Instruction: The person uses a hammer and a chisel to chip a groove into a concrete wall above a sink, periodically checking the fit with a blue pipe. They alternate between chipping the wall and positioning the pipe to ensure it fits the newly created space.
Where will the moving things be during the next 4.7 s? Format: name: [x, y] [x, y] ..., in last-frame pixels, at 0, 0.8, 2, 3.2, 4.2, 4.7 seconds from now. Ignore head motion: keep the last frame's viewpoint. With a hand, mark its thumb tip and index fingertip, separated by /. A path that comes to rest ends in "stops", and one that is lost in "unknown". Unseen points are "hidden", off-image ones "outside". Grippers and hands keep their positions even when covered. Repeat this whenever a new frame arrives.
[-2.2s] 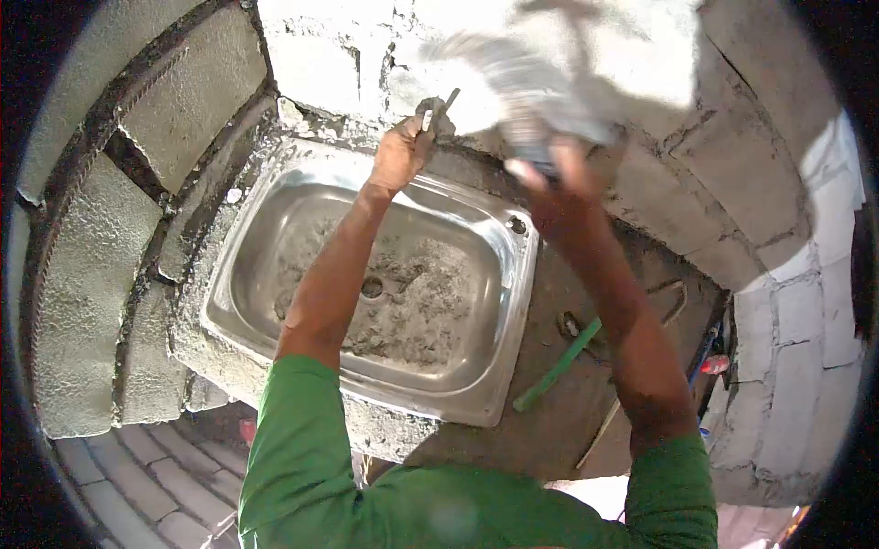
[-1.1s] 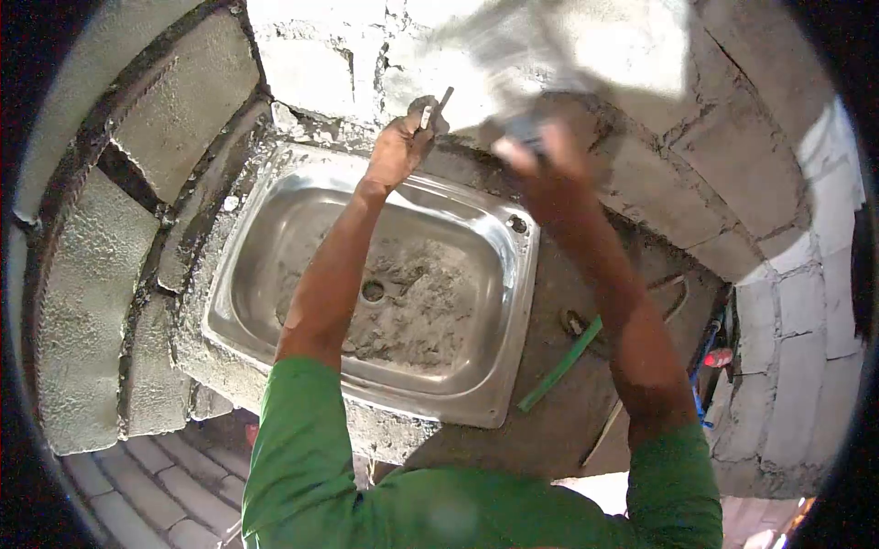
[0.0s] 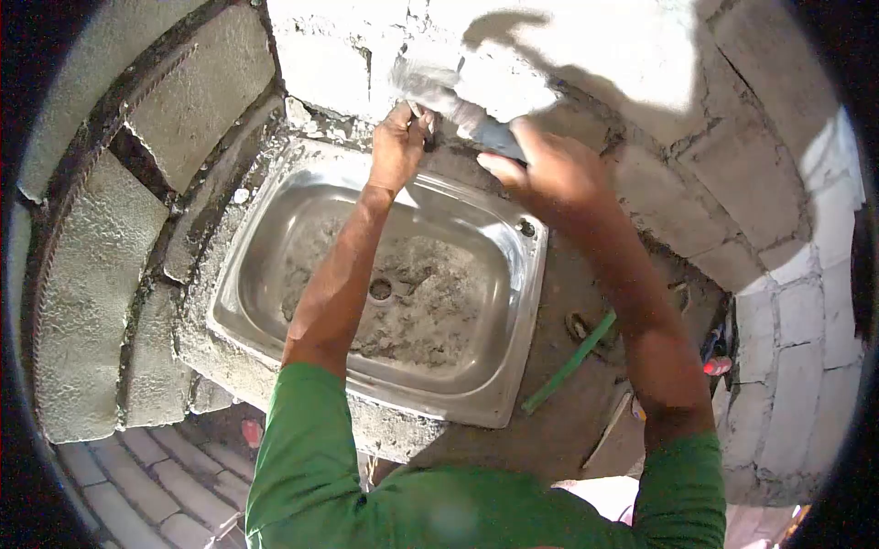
claw hammer with black grip: [497, 136] [613, 179] [643, 310] [713, 423] [677, 440] [677, 440]
thin steel rod chisel: [418, 118] [419, 76] [393, 112] [565, 243] [583, 291] [583, 291]
long blue pipe: hidden hidden hidden [655, 476] [655, 476] [616, 479]
left hand: [425, 119]/[424, 120] [421, 59]/[420, 60] [378, 84]/[377, 86] [578, 255]/[568, 253] [553, 288]/[556, 267] [497, 352]/[487, 325]
right hand: [489, 162]/[524, 145] [596, 200]/[609, 189] [633, 322]/[643, 311] [707, 428]/[715, 428] [713, 485]/[704, 487] [638, 465]/[634, 466]

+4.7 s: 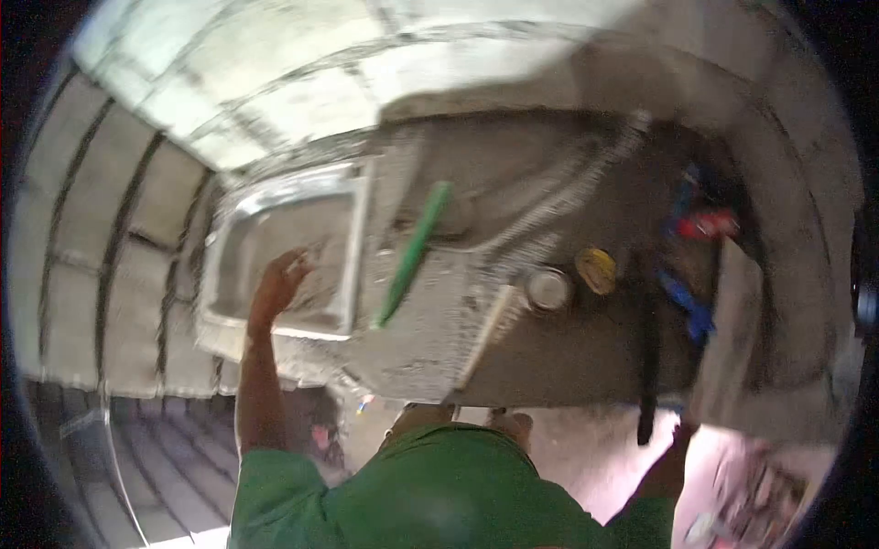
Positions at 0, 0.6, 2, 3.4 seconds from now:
long blue pipe: [626, 421] [620, 427] [175, 128] [161, 146]
left hand: [307, 268]/[303, 252] [273, 195]/[272, 190] [188, 141]/[192, 123] [200, 181]/[195, 160]
right hand: [675, 400]/[671, 402] [659, 433]/[663, 428] unknown

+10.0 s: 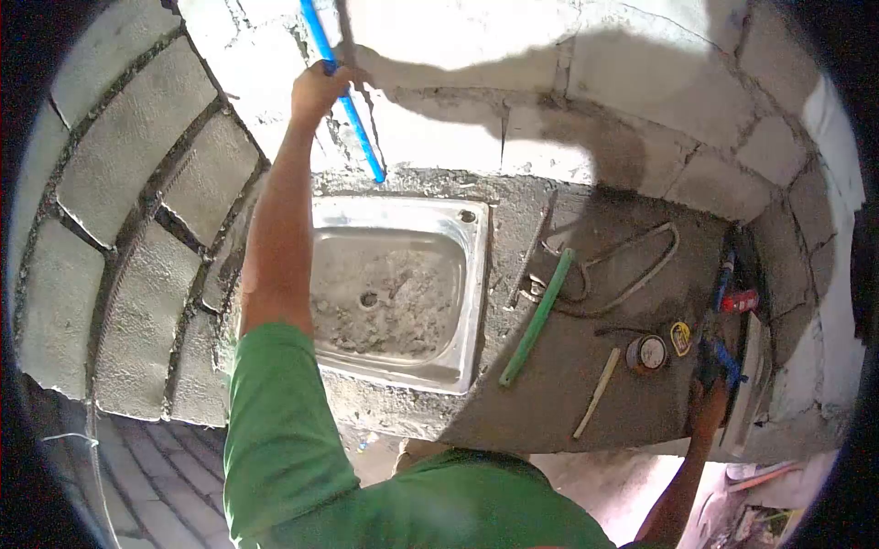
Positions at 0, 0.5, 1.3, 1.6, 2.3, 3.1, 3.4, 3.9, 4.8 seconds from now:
claw hammer with black grip: [707, 368] [705, 363] hidden hidden [758, 213] [699, 451] [700, 467] [691, 484] [709, 465]
long blue pipe: [330, 63] [342, 54] [305, 34] [305, 32] [301, 38] [291, 51] [572, 105] [609, 328] [590, 345]
short green pipe: [540, 317] [540, 317] [540, 317] [540, 317] [540, 317] [540, 317] [540, 317] [540, 317] [331, 209]
left hand: [345, 71]/[334, 77] [357, 61]/[345, 60] [336, 65]/[331, 65] [337, 67]/[330, 66] unknown

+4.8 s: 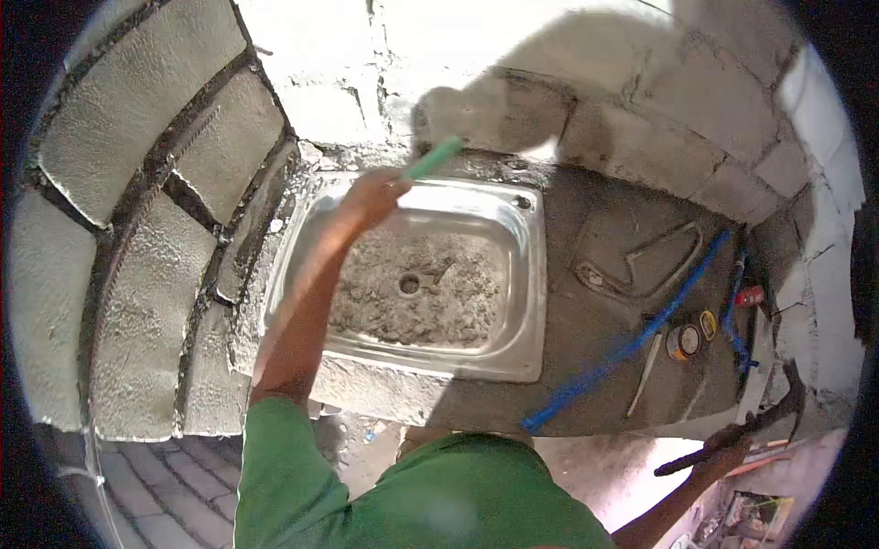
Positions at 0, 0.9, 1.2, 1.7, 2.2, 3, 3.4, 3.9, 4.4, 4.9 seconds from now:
claw hammer with black grip: [742, 432] [571, 205] [467, 145] [418, 113] [393, 104] [439, 106] [468, 122] [461, 142] [470, 186] [459, 209]
short green pipe: [396, 184] [355, 165] [379, 175] [382, 176] [379, 180] [366, 155] [373, 158] [360, 139] [375, 137] [390, 136]
left hand: [414, 187]/[411, 193] [363, 160]/[363, 170] [384, 171]/[384, 179] [390, 170]/[391, 174] [386, 180]/[386, 181] [383, 147]/[377, 151] [392, 154]/[382, 156] [383, 136]/[375, 137] [404, 139]/[391, 136] [415, 139]/[407, 140]
right hand: [749, 429]/[750, 414] [569, 214]/[577, 204] [465, 153]/[470, 131] [414, 120]/[415, 101] [393, 116]/[390, 91] [440, 118]/[445, 90] [463, 129]/[475, 101] [456, 152]/[466, 132] [463, 184]/[461, 194] [449, 200]/[453, 201]

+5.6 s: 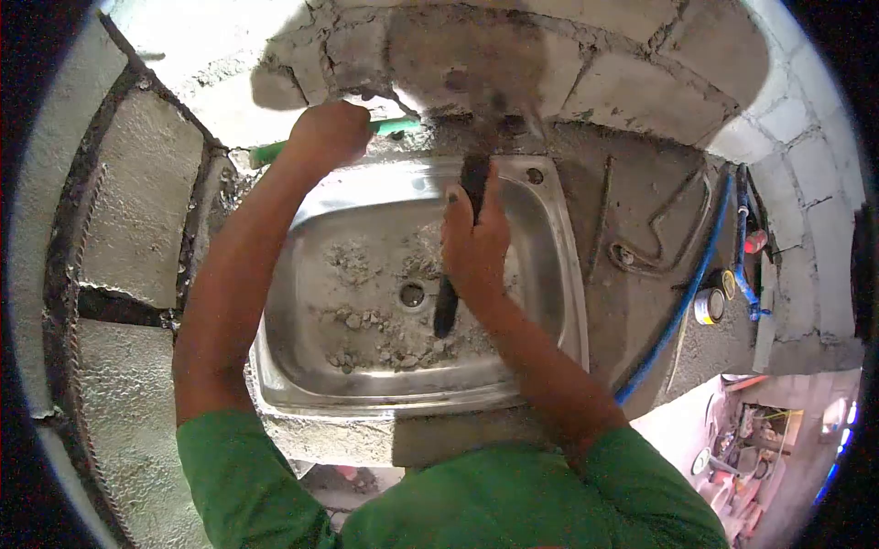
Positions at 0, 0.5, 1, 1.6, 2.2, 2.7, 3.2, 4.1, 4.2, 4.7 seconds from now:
claw hammer with black grip: [474, 185] [501, 170] [488, 174] [441, 177] [473, 148] [483, 164] [468, 195] [475, 183] [469, 184] [457, 186]
short green pipe: [334, 139] [323, 139] [323, 137] [331, 156] [326, 152] [327, 143] [334, 132] [330, 146] [333, 146] [339, 162]
left hand: [368, 128]/[351, 130] [339, 138]/[329, 140] [351, 132]/[340, 131] [349, 155]/[342, 153] [337, 150]/[328, 153] [353, 139]/[343, 139] [346, 139]/[335, 140] [355, 142]/[343, 138] [355, 145]/[343, 140] [351, 163]/[350, 149]
right hand: [443, 196]/[457, 179] [485, 178]/[499, 146] [470, 177]/[488, 150] [434, 171]/[462, 145] [467, 158]/[478, 122] [476, 175]/[498, 130] [455, 196]/[482, 161] [458, 185]/[486, 151] [456, 185]/[487, 150] [443, 192]/[464, 156]

